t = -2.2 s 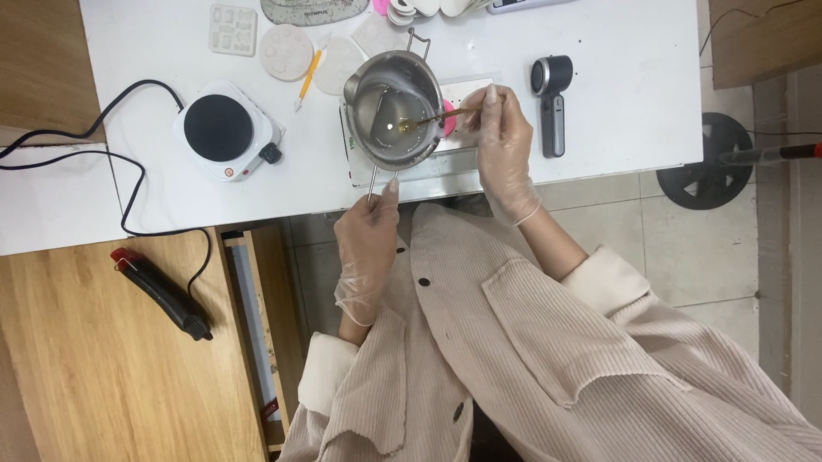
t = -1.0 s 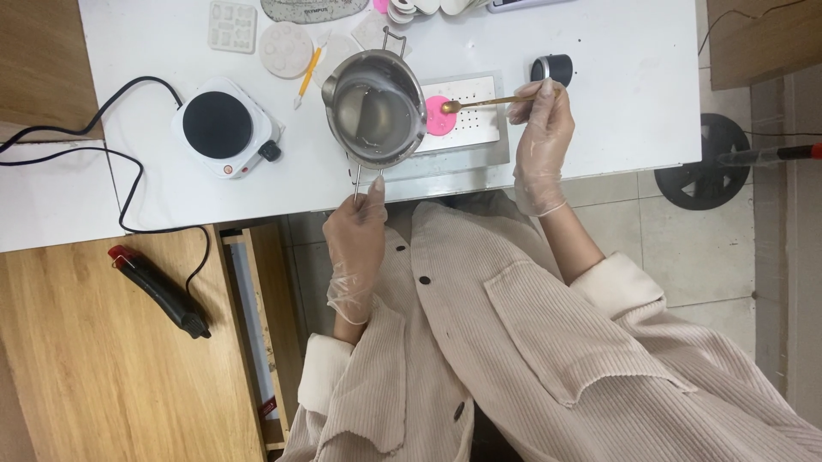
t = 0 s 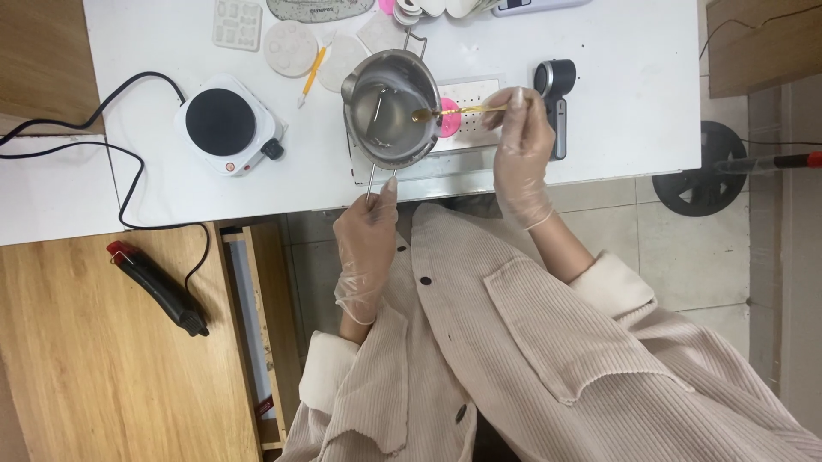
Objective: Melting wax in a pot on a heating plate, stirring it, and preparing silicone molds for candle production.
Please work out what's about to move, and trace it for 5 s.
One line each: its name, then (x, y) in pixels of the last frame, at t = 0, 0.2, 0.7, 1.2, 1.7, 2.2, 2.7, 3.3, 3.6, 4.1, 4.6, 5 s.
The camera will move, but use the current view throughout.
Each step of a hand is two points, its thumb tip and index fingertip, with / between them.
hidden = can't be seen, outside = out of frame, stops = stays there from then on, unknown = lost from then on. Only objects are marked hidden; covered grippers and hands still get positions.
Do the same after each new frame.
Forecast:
steel melting pot with wire handle: (392, 109) (398, 109) (400, 111) (385, 110) (381, 109) (381, 111) (380, 112) (380, 113) (381, 113) (380, 111) (383, 110) (371, 112)
small gold spoon: (460, 110) (448, 114) (443, 119) (491, 99) (497, 106) (483, 113) stops
right hand: (520, 94)/(495, 105) (499, 94)/(478, 107) (503, 90)/(479, 108) (559, 81)/(530, 96) (545, 95)/(524, 106) (519, 110)/(509, 120) (518, 111)/(510, 121) (522, 107)/(518, 116) (504, 110)/(508, 116) (495, 114)/(499, 118) (488, 123)/(492, 123) (497, 119)/(499, 123)

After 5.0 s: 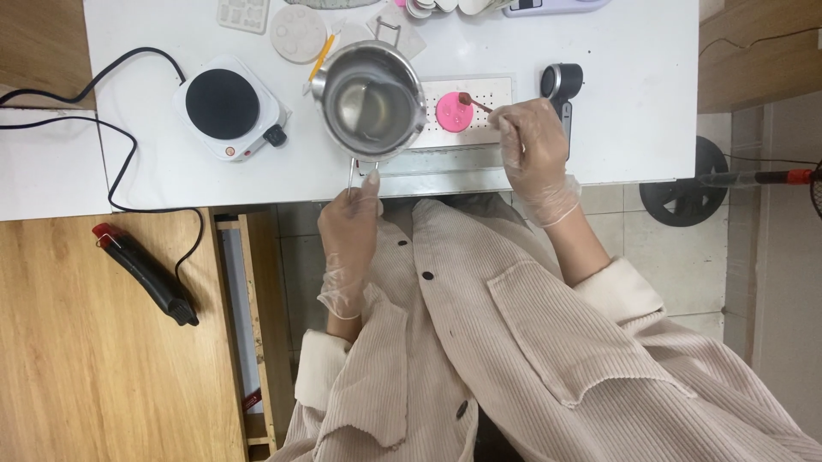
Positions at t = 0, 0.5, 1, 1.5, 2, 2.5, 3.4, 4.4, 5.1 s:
steel melting pot with wire handle: (371, 100) (208, 96) (185, 93) (181, 84) (186, 63) stops
small gold spoon: (482, 107) (496, 113) (495, 113) (475, 118) (462, 120) (464, 118) (473, 106) (462, 113) (473, 104)
left hand: (374, 177)/(379, 210) (255, 153)/(267, 178) (237, 142)/(252, 164) (230, 138)/(247, 153) (214, 140)/(221, 151) (213, 147)/(216, 155) (225, 150)/(245, 154) (233, 146)/(258, 151) (234, 148)/(258, 152)
right hand: (497, 116)/(499, 120) (543, 122)/(532, 129) (550, 123)/(537, 134) (520, 118)/(511, 129) (476, 128)/(482, 135) (474, 123)/(481, 130) (509, 104)/(503, 116) (476, 108)/(482, 117) (494, 100)/(497, 111)

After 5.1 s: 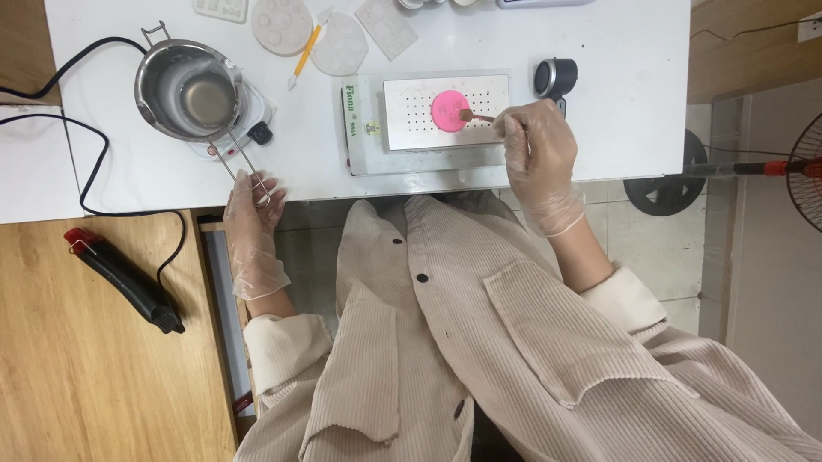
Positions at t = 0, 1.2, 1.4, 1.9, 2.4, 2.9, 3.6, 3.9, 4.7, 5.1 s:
small gold spoon: (483, 118) (481, 124) (484, 119) (476, 116) (483, 107) (472, 105) (466, 110) (465, 112) (459, 114) (458, 111)
right hand: (504, 113)/(507, 124) (499, 131)/(503, 138) (501, 128)/(507, 133) (494, 122)/(497, 127) (509, 107)/(510, 120) (492, 101)/(495, 110) (477, 115)/(484, 121) (473, 121)/(481, 121) stops

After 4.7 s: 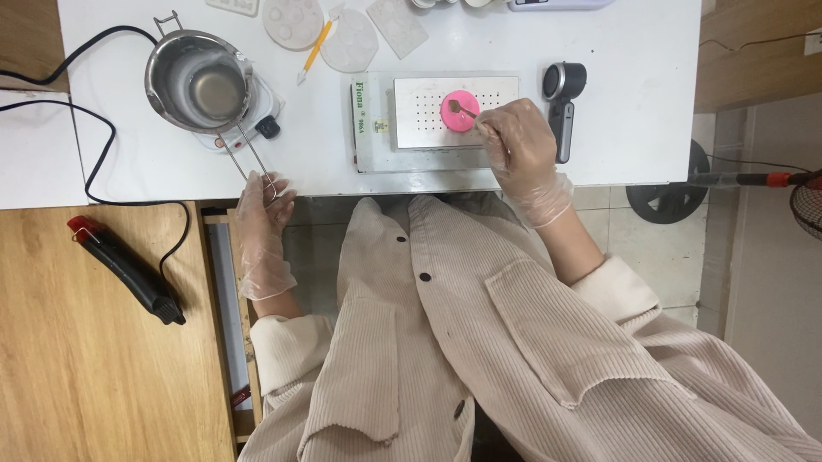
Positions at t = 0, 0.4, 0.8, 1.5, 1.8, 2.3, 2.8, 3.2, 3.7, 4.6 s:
small gold spoon: (467, 113) (467, 110) (466, 110) (476, 108) (478, 106) (490, 96) (353, 94) (214, 122) (220, 93) (220, 93)
small round pink silicone mold: (460, 110) (460, 110) (460, 110) (460, 110) (460, 110) (460, 110) (460, 110) (460, 110) (460, 110) (494, 73)
left hand: (251, 175)/(273, 177) (251, 174)/(274, 178) (249, 175)/(273, 178) (251, 176)/(274, 177) (250, 177)/(273, 179) (245, 185)/(267, 185) (247, 180)/(275, 176) (240, 186)/(260, 172) (243, 184)/(256, 183) (299, 150)/(263, 135)
right hand: (478, 122)/(485, 122) (475, 122)/(484, 120) (473, 121)/(483, 120) (488, 110)/(495, 117) (493, 108)/(499, 116) (524, 96)/(521, 104) (407, 109)/(387, 106) (218, 132)/(216, 134) (340, 186)/(321, 176) (461, 107)/(500, 48)

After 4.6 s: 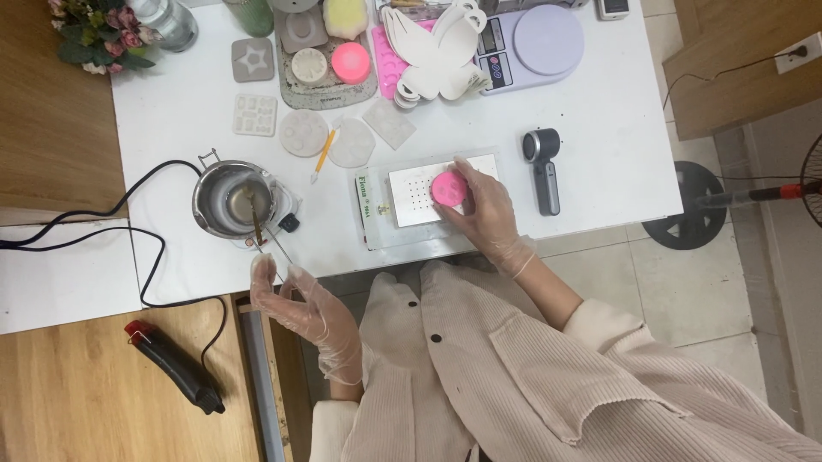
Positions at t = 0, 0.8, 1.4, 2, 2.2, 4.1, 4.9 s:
small round pink silicone mold: (448, 189) (450, 133) (403, 134) (364, 148) (364, 148) hidden hidden
left hand: (292, 271)/(263, 262) (307, 267)/(279, 253) (313, 261)/(287, 238) (326, 263)/(312, 239) (342, 265)/(331, 239) outside unknown
right hand: (436, 206)/(458, 159) (442, 146)/(460, 103) (409, 156)/(397, 129) (457, 159)/(467, 128) (491, 215)/(499, 188) outside unknown

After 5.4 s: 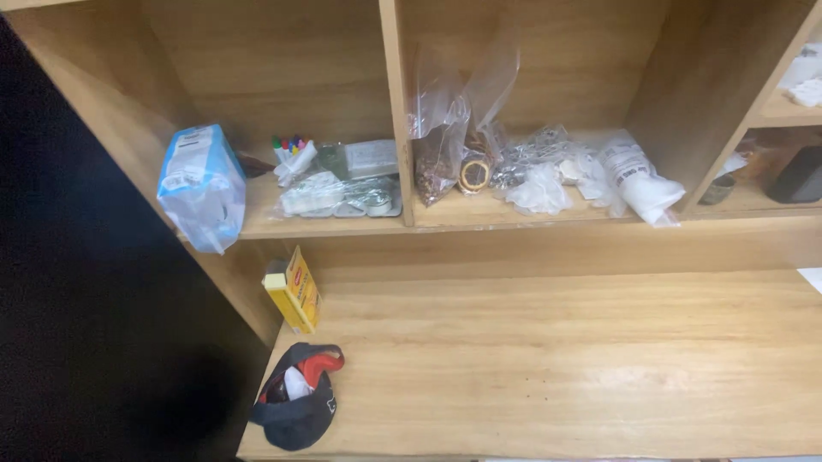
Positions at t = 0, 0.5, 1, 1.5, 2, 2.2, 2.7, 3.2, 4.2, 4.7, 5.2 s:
wooden drawer with white bottom: (550, 461) (530, 459) outside hidden hidden hidden hidden hidden hidden hidden hidden
round cream silicone flower mold: (788, 169) (788, 169) (788, 169) (788, 169) (788, 169) (788, 169) (806, 146) outside (797, 149) (762, 165) (763, 172)

